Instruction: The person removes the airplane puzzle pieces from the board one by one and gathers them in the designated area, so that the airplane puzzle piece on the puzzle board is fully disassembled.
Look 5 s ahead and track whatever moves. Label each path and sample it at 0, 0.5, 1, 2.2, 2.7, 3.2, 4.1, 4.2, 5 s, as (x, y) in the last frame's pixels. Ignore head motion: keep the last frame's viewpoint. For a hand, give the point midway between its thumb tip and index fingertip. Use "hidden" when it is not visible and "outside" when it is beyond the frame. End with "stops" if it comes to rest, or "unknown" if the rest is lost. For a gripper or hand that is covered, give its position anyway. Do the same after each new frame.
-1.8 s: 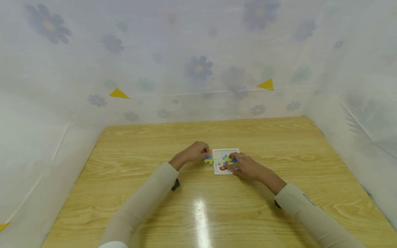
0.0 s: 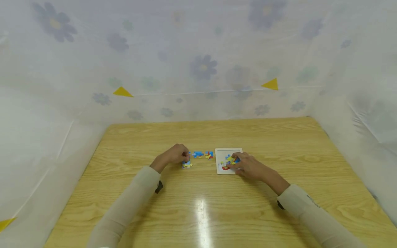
left hand: (190, 161) (190, 161) (198, 155) (225, 156) (229, 157) (231, 161) (231, 160) (232, 160) (233, 153)

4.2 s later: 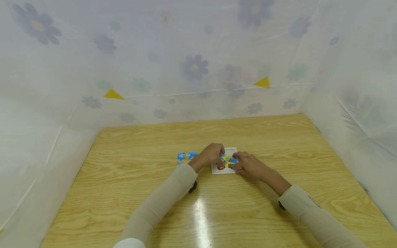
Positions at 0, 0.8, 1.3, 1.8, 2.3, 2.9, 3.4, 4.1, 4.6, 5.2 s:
yellow and blue airplane body puzzle piece: (225, 161) (224, 161) (224, 161) (217, 160) (210, 163) (200, 164) (194, 165) stops
left hand: (226, 160) (227, 152) (227, 153) (219, 153) (211, 155) (202, 156) (197, 159) (195, 160) (196, 158) (209, 156)

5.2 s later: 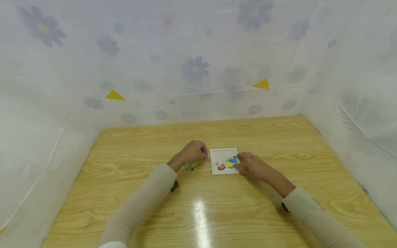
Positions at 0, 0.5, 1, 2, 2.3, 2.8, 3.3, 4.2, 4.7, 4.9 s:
blue airplane tail puzzle piece: (233, 161) (233, 161) (233, 161) (233, 161) (233, 160) (234, 160) (233, 159) (217, 162) (210, 164) (208, 165)
left hand: (209, 156) (219, 156) (226, 157) (232, 162) (232, 161) (232, 159) (232, 156) (216, 158) (209, 160) (207, 162)

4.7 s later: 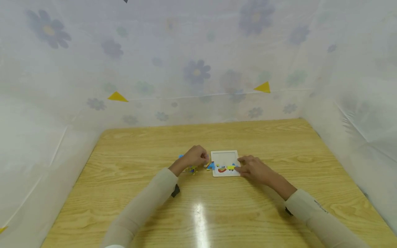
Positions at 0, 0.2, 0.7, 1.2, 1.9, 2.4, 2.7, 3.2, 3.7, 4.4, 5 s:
left hand: (209, 162) (208, 163) (205, 165) (205, 166) (214, 164) (220, 166) (221, 168) (220, 169) (220, 169) (221, 162) (215, 161)

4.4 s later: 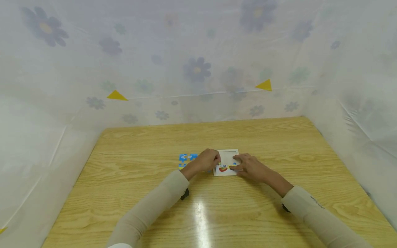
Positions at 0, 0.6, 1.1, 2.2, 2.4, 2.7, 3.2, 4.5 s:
white and red corner puzzle piece: (220, 169) (214, 169) (204, 172) (184, 179) (183, 180) stops
left hand: (222, 161) (216, 161) (205, 165) (185, 172) (184, 173) (184, 174) (183, 173) (211, 165)

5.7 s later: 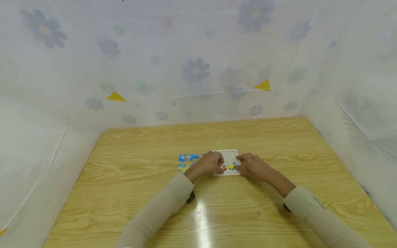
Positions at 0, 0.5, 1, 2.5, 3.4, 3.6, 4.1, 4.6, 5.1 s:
white, yellow and red airplane wheel puzzle piece: (228, 169) (228, 170) (227, 169) (214, 171) (197, 177) (196, 178) (195, 181) stops
left hand: (225, 169) (226, 171) (226, 170) (213, 167) (197, 172) (196, 174) (194, 178) (193, 178) (204, 170)

